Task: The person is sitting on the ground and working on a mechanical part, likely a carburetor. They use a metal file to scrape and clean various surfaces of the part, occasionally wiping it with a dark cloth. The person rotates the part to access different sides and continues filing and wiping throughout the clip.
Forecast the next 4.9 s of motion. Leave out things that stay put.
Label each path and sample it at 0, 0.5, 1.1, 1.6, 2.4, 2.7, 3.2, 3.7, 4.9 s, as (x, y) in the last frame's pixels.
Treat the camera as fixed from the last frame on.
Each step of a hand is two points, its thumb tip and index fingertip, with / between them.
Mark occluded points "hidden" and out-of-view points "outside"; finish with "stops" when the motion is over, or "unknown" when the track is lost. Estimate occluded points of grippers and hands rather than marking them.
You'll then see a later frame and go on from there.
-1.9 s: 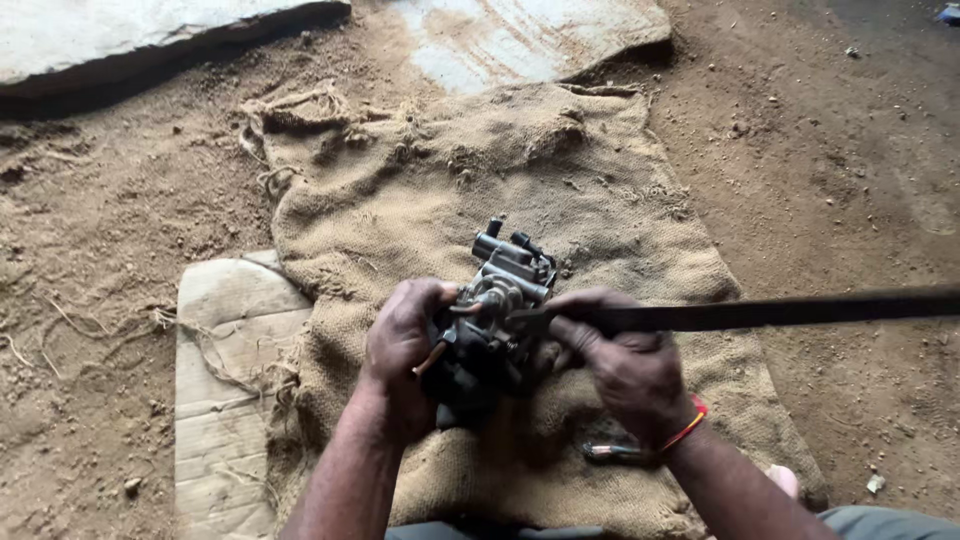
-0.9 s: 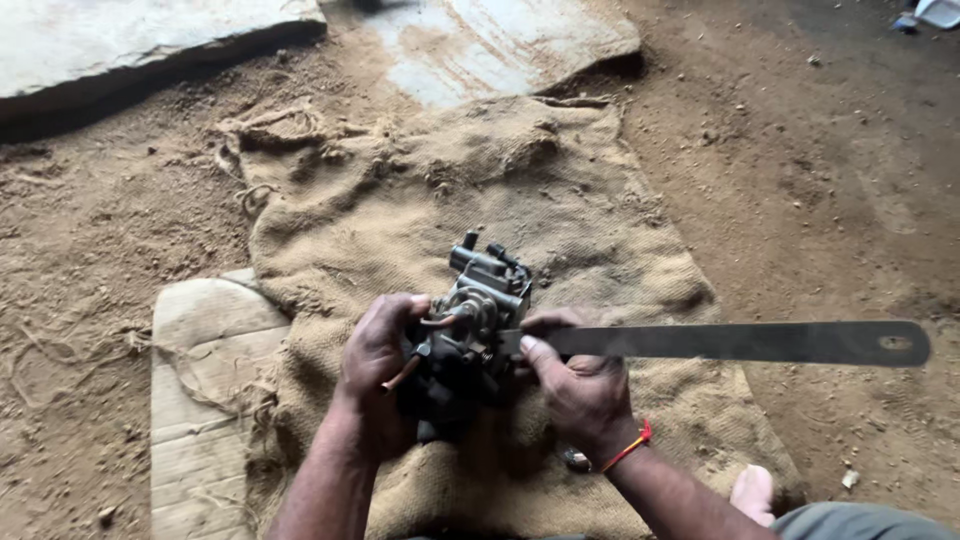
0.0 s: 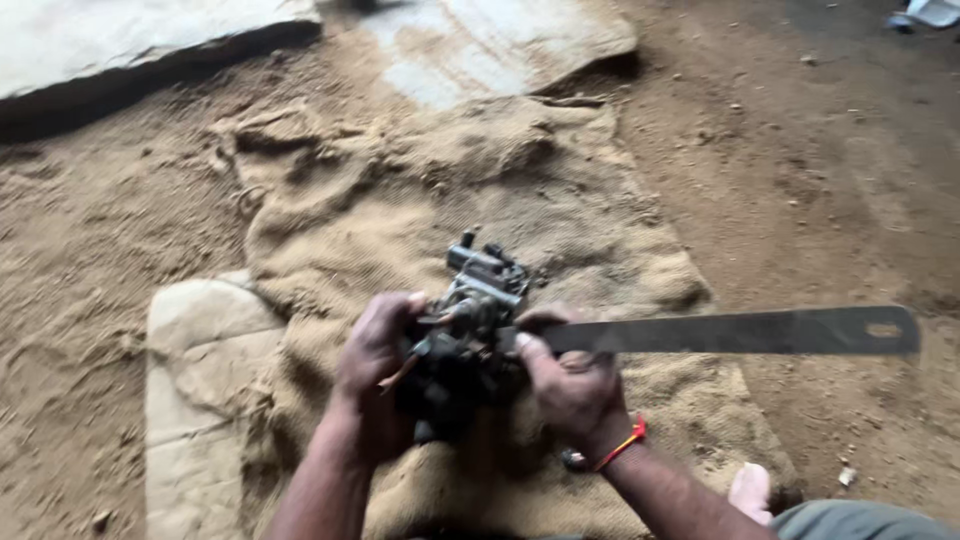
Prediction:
metal carburetor with copper tubes: (474, 315) (477, 313) (479, 318) (488, 312) (455, 292) (447, 285) (475, 303) (482, 310) (463, 296)
long flat metal file blade: (708, 333) (617, 297) (722, 269) (741, 293) (720, 318) (711, 310) (715, 332) (724, 312) (698, 315)
dark cloth rag: (441, 396) (441, 395) (440, 412) (453, 408) (416, 384) (412, 386) (447, 411) hidden (439, 401)
left hand: (414, 291)/(424, 300) (410, 295)/(423, 303) (445, 297)/(450, 291) (470, 340)/(446, 339) (402, 254)/(387, 285) (388, 262)/(381, 305) (450, 294)/(430, 320) (450, 313)/(434, 326) (404, 306)/(411, 316)
right hand: (529, 329)/(523, 326) (504, 370)/(494, 362) (542, 316)/(536, 310) (548, 318)/(541, 313) (534, 328)/(532, 321) (538, 322)/(534, 313) (538, 317)/(537, 301) (538, 316)/(532, 308) (520, 307)/(513, 295)

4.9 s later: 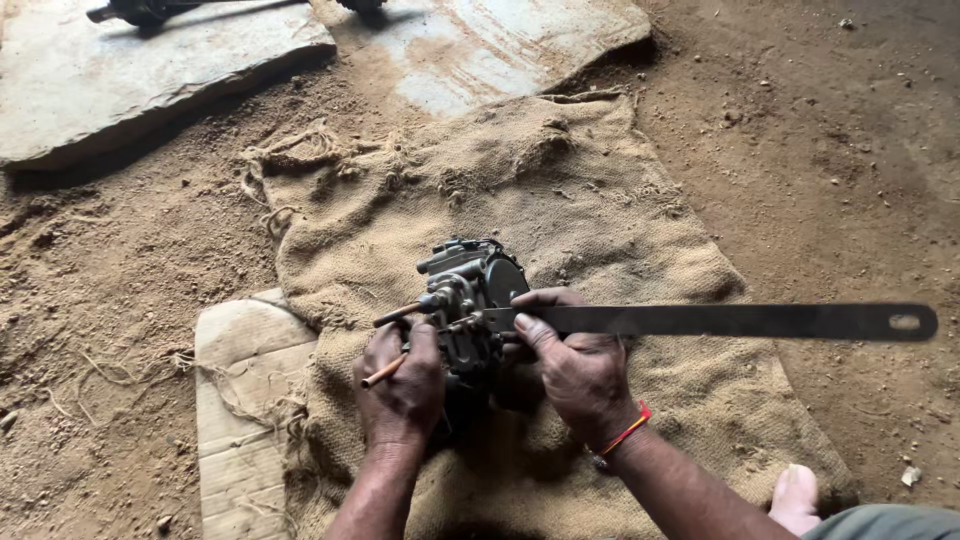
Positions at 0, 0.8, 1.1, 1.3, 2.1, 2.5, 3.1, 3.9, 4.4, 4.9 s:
metal carburetor with copper tubes: (473, 307) (490, 314) (490, 311) (483, 313) (485, 313) (489, 317) stops
long flat metal file blade: (711, 320) (721, 306) (726, 335) (714, 317) (727, 366) (636, 436) (614, 453) (719, 424) (735, 346) (734, 344)
left hand: (414, 322)/(424, 330) (444, 324)/(437, 331) (437, 322)/(437, 333) (434, 323)/(435, 329) (433, 321)/(433, 327) (448, 326)/(440, 336) stops
right hand: (526, 318)/(519, 306) (536, 312)/(532, 304) (535, 321)/(530, 314) (531, 319)/(529, 310) (529, 316)/(525, 299) (530, 333)/(529, 324) (525, 334)/(524, 330) (534, 343)/(533, 338) (546, 335)/(543, 331) (543, 330)/(537, 325)

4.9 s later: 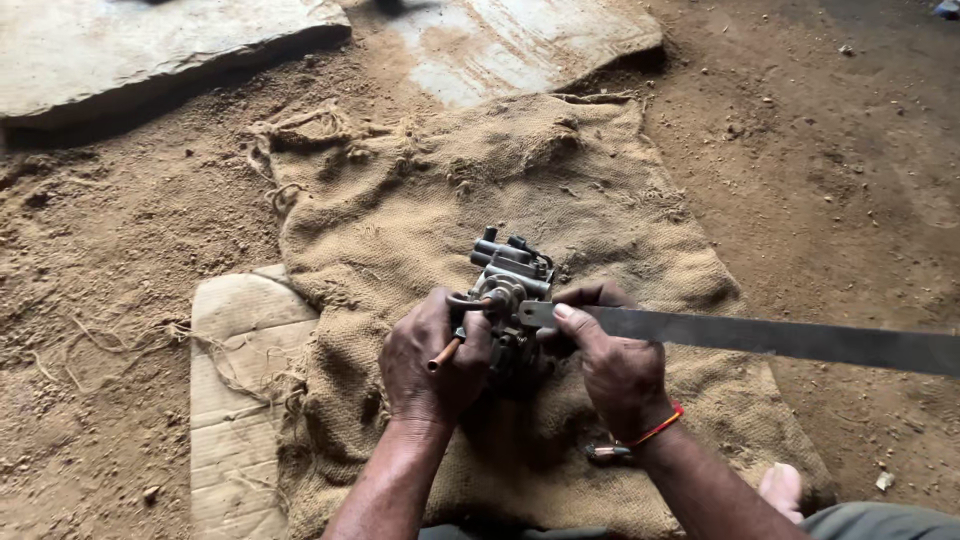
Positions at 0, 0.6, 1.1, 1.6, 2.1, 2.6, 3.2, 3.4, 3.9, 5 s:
metal carburetor with copper tubes: (506, 306) (502, 304) (502, 302) (500, 307) (501, 308) (503, 303) (507, 306) (505, 305) (529, 303) (538, 340)
long flat metal file blade: (750, 336) (734, 364) (734, 386) (750, 312) (743, 319) (744, 317) (753, 329) (772, 366) (754, 375) (771, 340)
left hand: (467, 309)/(454, 322) (465, 307)/(455, 320) (463, 313)/(452, 327) (470, 312)/(454, 318) (464, 314)/(455, 322) (465, 313)/(452, 324) (492, 336)/(450, 257) (476, 349)/(469, 240) (532, 334)/(517, 296) (516, 297)/(478, 297)
right hand: (562, 316)/(556, 311) (542, 327)/(534, 320) (540, 341)/(529, 342) (543, 339)/(536, 337) (550, 320)/(541, 314) (547, 320)/(540, 315) (568, 309)/(560, 301) (602, 295)/(593, 282) (600, 304)/(587, 300) (606, 302)/(592, 288)

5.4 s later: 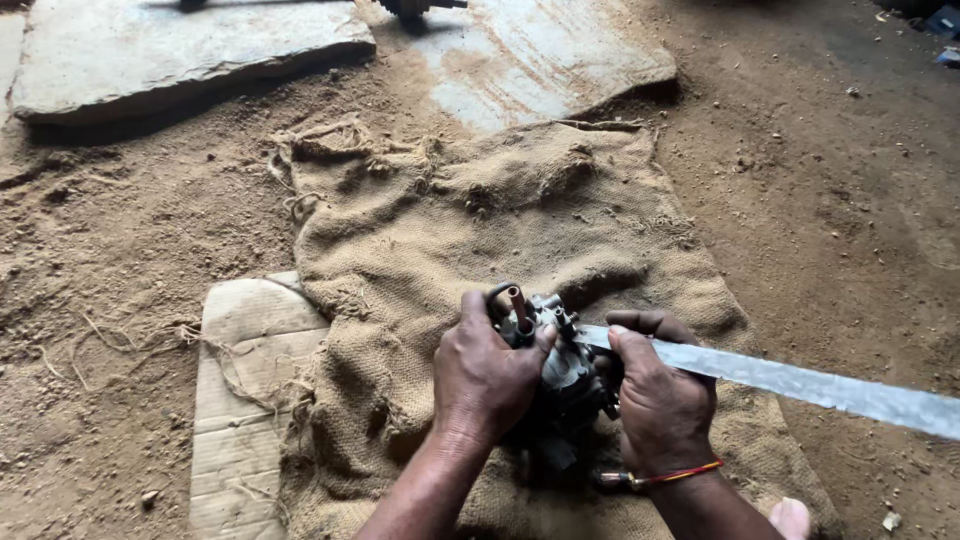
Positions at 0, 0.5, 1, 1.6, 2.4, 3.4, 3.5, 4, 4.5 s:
metal carburetor with copper tubes: (552, 357) (548, 345) (547, 337) (541, 335) (547, 339) (552, 338) (548, 344) stops
long flat metal file blade: (780, 380) (775, 367) (760, 358) (758, 381) (782, 392) (786, 379) (782, 388) (799, 395) (781, 408)
dark cloth rag: (543, 442) (533, 424) (546, 414) (545, 410) (549, 414) stops
left hand: (550, 319)/(499, 311) (539, 324)/(504, 340) (550, 326)/(515, 345) (547, 321)/(519, 336) (546, 325)/(519, 332) (548, 336)/(519, 345) stops
right hand: (620, 329)/(617, 319) (606, 309)/(607, 292) (597, 312)/(594, 299) (592, 317)/(590, 305) (600, 315)/(596, 305) (595, 313)/(595, 301) (595, 313)/(598, 302) (610, 311)/(611, 300) (594, 319)/(590, 312)

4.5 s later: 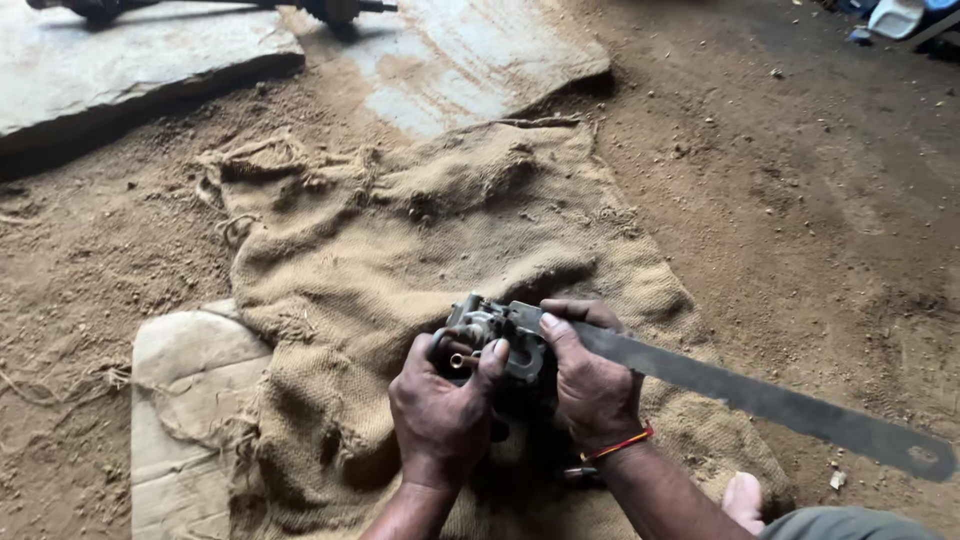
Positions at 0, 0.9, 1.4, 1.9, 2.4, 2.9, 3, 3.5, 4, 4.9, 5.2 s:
metal carburetor with copper tubes: (502, 347) (495, 338) (502, 336) (492, 334) (489, 332) (498, 330) (497, 328) (495, 328) (514, 343) (532, 341) (525, 319)
long flat metal file blade: (729, 387) (688, 393) (739, 373) (688, 426) (741, 410) (746, 344) (722, 345) (741, 299) (796, 250) (607, 322) (607, 322)
dark cloth rag: (501, 420) (498, 419) (499, 417) (497, 416) (491, 415) (495, 412) (497, 410) (489, 413) (484, 426) (503, 451) (559, 489)
left hand: (503, 340)/(477, 348) (503, 341)/(473, 350) (504, 336)/(477, 344) (509, 335)/(478, 337) (500, 336)/(480, 328) (503, 338)/(488, 330) (507, 340)/(490, 330) (503, 339)/(490, 332) (506, 339)/(487, 327) (516, 354)/(472, 368) (600, 432)/(562, 411)
right hand: (547, 314)/(543, 307) (533, 314)/(535, 306) (551, 308)/(552, 296) (540, 325)/(536, 321) (540, 326)/(537, 323) (542, 326)/(548, 326) (538, 323)/(545, 322) (523, 315)/(529, 315) (651, 301)/(645, 290) (551, 401)/(574, 305) (552, 360)/(579, 290)

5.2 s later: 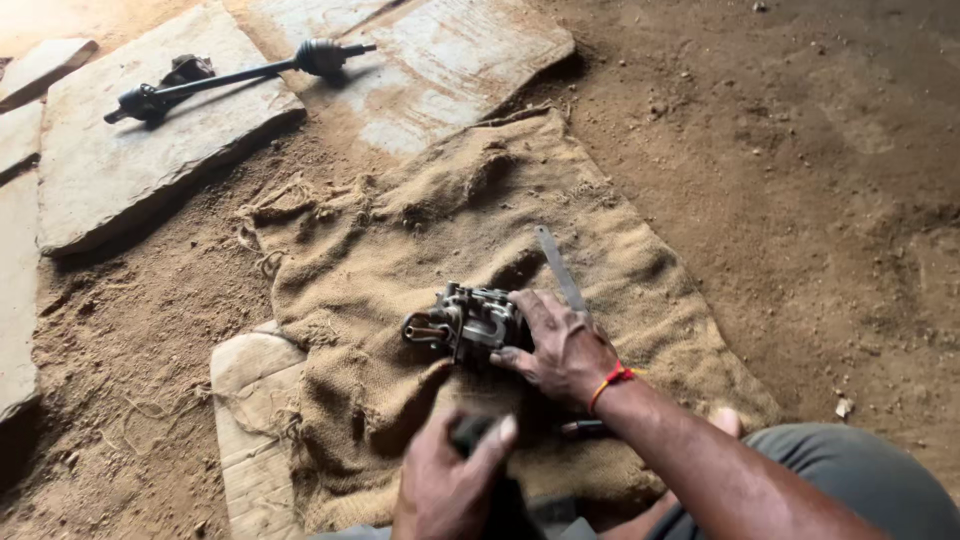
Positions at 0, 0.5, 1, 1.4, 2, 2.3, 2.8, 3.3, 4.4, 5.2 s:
metal carburetor with copper tubes: (473, 322) (525, 329) (524, 327) (521, 326) (520, 331) (522, 331) (522, 329) (517, 328) (505, 326) (504, 332)
dark cloth rag: (483, 457) (508, 360) (491, 366) (500, 365) (504, 371) (508, 374) (507, 377) (494, 373) (531, 343) (500, 327)
left hand: (507, 407)/(492, 394) (515, 317)/(500, 287) (490, 309)/(479, 310) (497, 307)/(487, 296) (502, 311)/(488, 300) (501, 312)/(495, 304) (501, 315)/(491, 304) (490, 305)/(479, 311) (519, 386)/(519, 345) (500, 294)/(497, 262)
right hand: (501, 353)/(519, 289) (527, 359)/(536, 295) (530, 371)/(533, 312) (526, 373)/(532, 314) (526, 374)/(532, 322) (521, 373)/(529, 322) (520, 375)/(528, 326) (517, 376)/(523, 319) (528, 373)/(526, 324) (533, 369)/(521, 314)

